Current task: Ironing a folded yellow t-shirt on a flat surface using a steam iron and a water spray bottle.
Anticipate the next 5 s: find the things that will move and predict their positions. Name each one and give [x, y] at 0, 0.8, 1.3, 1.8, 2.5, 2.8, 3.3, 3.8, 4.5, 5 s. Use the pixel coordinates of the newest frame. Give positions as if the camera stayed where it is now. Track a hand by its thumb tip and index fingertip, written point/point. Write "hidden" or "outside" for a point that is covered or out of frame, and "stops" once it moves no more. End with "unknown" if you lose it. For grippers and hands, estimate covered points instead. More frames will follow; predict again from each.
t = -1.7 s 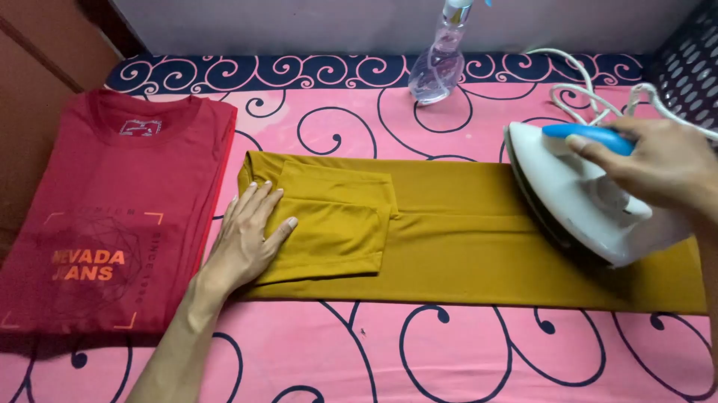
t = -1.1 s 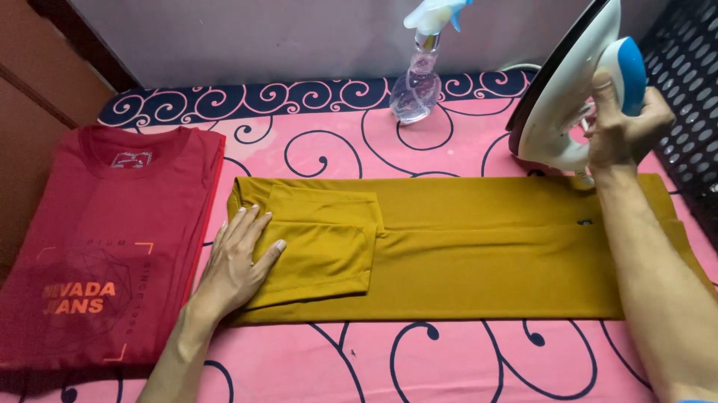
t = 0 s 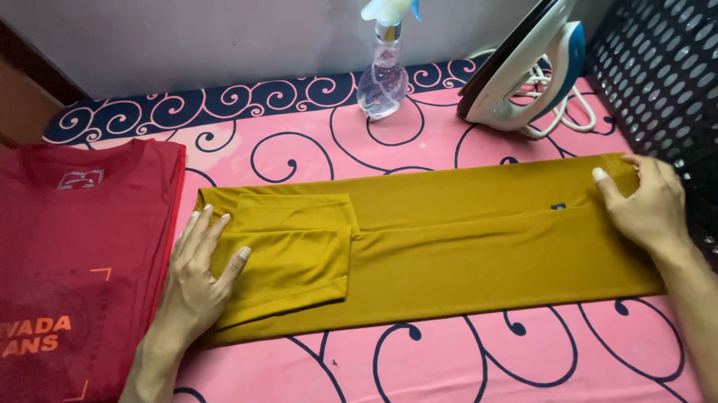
mustard yellow t-shirt: [432, 246] [432, 238] [431, 239] [429, 241] [343, 263] [307, 263] [318, 241] [317, 242] [300, 256] [323, 246]
left hand: [244, 254]/[227, 217] [162, 229]/[149, 205] [112, 220]/[117, 214] [146, 232]/[145, 225] [135, 236]/[136, 230] [114, 232]/[118, 232] [114, 231]/[117, 231] [121, 232]/[121, 232] [149, 240]/[137, 234] [203, 253]/[171, 250]
right hand: [601, 176]/[624, 159] [607, 188]/[607, 180] unknown

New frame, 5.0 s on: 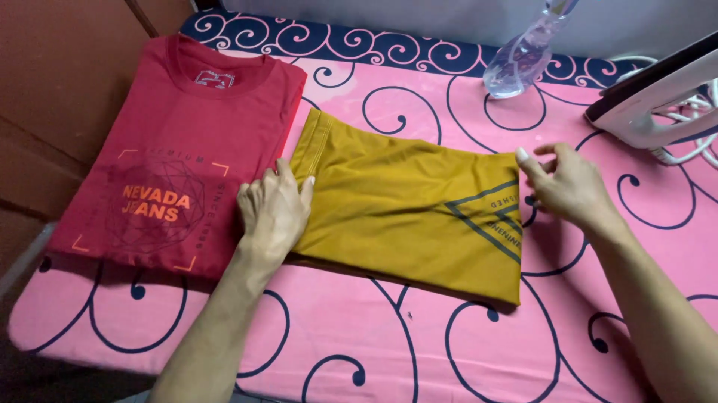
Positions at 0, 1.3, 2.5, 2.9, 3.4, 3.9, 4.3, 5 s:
mustard yellow t-shirt: [406, 210] [429, 214] [505, 236] [504, 236] [505, 236] [510, 237] [504, 239] [504, 237]
left hand: [310, 181]/[283, 169] [336, 191]/[316, 187] [409, 263]/[404, 227] [404, 266]/[413, 228] [401, 276]/[405, 262] [404, 158]/[395, 145] [416, 147]/[409, 141] [408, 146]/[404, 148]
right hand: [516, 150]/[528, 159] [536, 191]/[557, 164] [629, 324]/[632, 281] [646, 314]/[634, 287] [647, 325]/[630, 288] [646, 189]/[642, 175] [595, 158]/[603, 165] [598, 155]/[611, 178]

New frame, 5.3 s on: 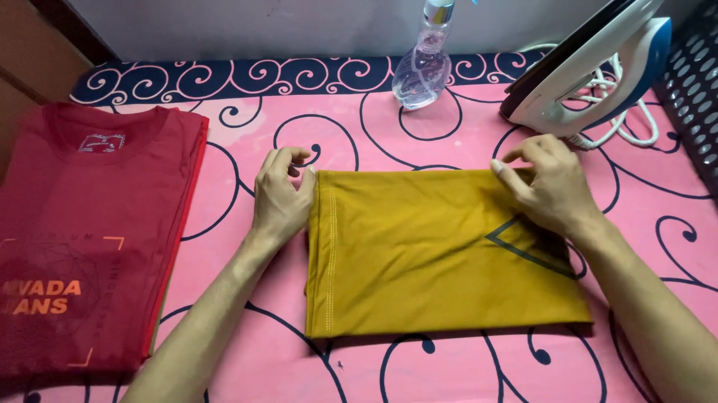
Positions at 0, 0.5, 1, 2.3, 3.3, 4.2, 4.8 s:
left hand: [308, 171]/[310, 156] [390, 234]/[366, 187] [443, 221]/[426, 174] [534, 209]/[538, 186] [546, 168]/[547, 164] [509, 217]/[505, 197] [363, 235]/[345, 189]
right hand: [494, 168]/[504, 165] [449, 237]/[454, 189] [543, 253]/[556, 199] [538, 304]/[555, 239] [590, 312]/[573, 295] [549, 291]/[558, 246] [490, 228]/[507, 183]

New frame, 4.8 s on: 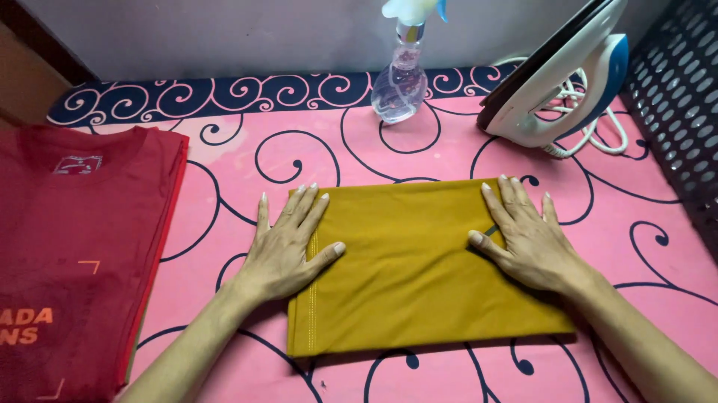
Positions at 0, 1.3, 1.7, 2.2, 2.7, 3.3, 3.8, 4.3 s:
clear spray bottle: [402, 67] [402, 67] [402, 67] [402, 67] [402, 67] [408, 66] [498, 199] [484, 333]
left hand: [344, 248]/[326, 202] [359, 249]/[340, 201] [344, 287]/[318, 207] [317, 286]/[296, 210] [328, 271]/[307, 203] [321, 345]/[291, 247] [316, 341]/[281, 249] [301, 361]/[281, 256]
right hand: [469, 237]/[484, 192] [434, 256]/[436, 201] [482, 307]/[493, 222] [605, 144]/[647, 113] [515, 90]/[541, 65] [397, 30]/outside [425, 156]/[417, 141] [391, 297]/[394, 282]

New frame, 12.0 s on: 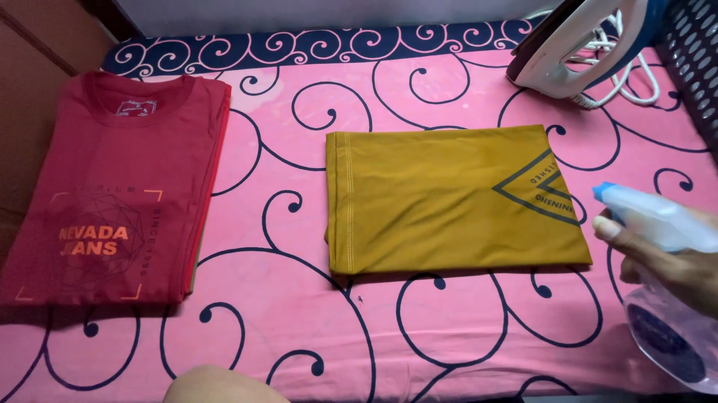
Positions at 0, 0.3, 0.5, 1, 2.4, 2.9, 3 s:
clear spray bottle: [671, 291] [665, 211] [606, 131] [454, 35] stops
right hand: [599, 226]/[593, 203] [620, 144]/[629, 131] [579, 82]/[618, 47] outside [511, 171]/[522, 141] [502, 187]/[515, 146] [476, 225]/[478, 171]

